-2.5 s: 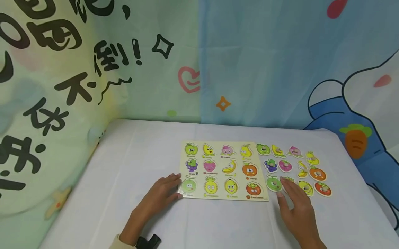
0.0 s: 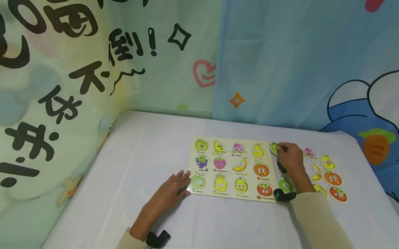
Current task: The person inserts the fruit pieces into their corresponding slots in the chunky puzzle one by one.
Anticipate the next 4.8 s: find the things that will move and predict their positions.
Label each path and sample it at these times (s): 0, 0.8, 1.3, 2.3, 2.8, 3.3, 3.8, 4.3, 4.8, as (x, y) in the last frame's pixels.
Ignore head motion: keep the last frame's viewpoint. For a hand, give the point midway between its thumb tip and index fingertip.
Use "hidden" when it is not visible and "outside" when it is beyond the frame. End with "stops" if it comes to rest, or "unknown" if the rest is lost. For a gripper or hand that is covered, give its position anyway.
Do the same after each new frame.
green apple puzzle piece: (275, 149) (257, 140) (230, 140) (203, 143) stops
right hand: (283, 144) (265, 138) (239, 138) (213, 142) stops

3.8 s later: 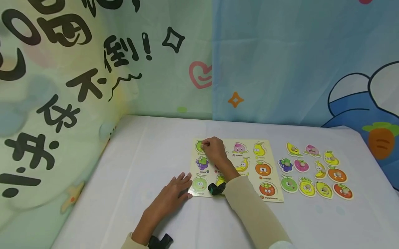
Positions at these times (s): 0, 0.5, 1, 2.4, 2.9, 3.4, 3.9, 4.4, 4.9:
yellow mango puzzle piece: hidden hidden hidden hidden (292, 148) (291, 148) (290, 147) (275, 136) (260, 138)
right hand: (210, 143) (210, 144) (210, 144) (268, 135) (299, 140) (302, 145) (297, 146) (283, 136) (267, 136)

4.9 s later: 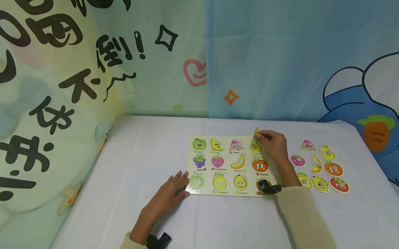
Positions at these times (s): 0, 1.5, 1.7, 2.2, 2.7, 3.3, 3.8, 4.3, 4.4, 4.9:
yellow mango puzzle piece: (256, 134) (219, 141) (217, 141) stops
right hand: (264, 133) (227, 141) (226, 141) (224, 142) (222, 143) (222, 143) (222, 143) (223, 142) (223, 142) (229, 139)

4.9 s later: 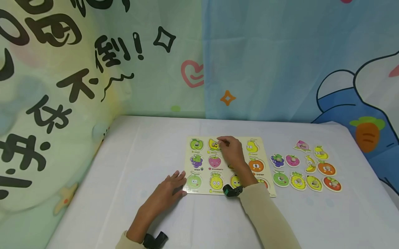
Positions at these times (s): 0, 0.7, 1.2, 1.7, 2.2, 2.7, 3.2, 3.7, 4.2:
right hand: (226, 139) (246, 138) (261, 137) (276, 140) (300, 141) (315, 144) (310, 142) (308, 142) unknown

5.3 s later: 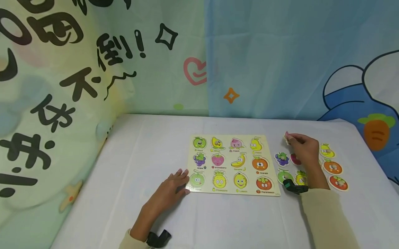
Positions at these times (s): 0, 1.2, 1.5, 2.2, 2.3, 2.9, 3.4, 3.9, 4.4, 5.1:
pink peach puzzle piece: (287, 138) (262, 139) (252, 141) (238, 141) stops
right hand: (293, 134) (268, 135) (259, 137) (246, 139) (245, 140) (243, 141) (242, 141) (242, 141) (242, 141) (248, 138)

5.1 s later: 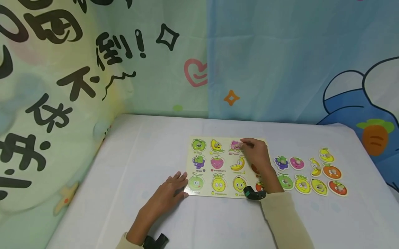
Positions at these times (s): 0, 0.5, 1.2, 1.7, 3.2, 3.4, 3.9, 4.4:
yellow pear puzzle piece: hidden hidden hidden (325, 154) (320, 152) (323, 149) (316, 143) (292, 142)
right hand: (248, 141) (266, 137) (312, 142) (333, 151) (328, 149) (330, 147) (321, 140) (299, 140)

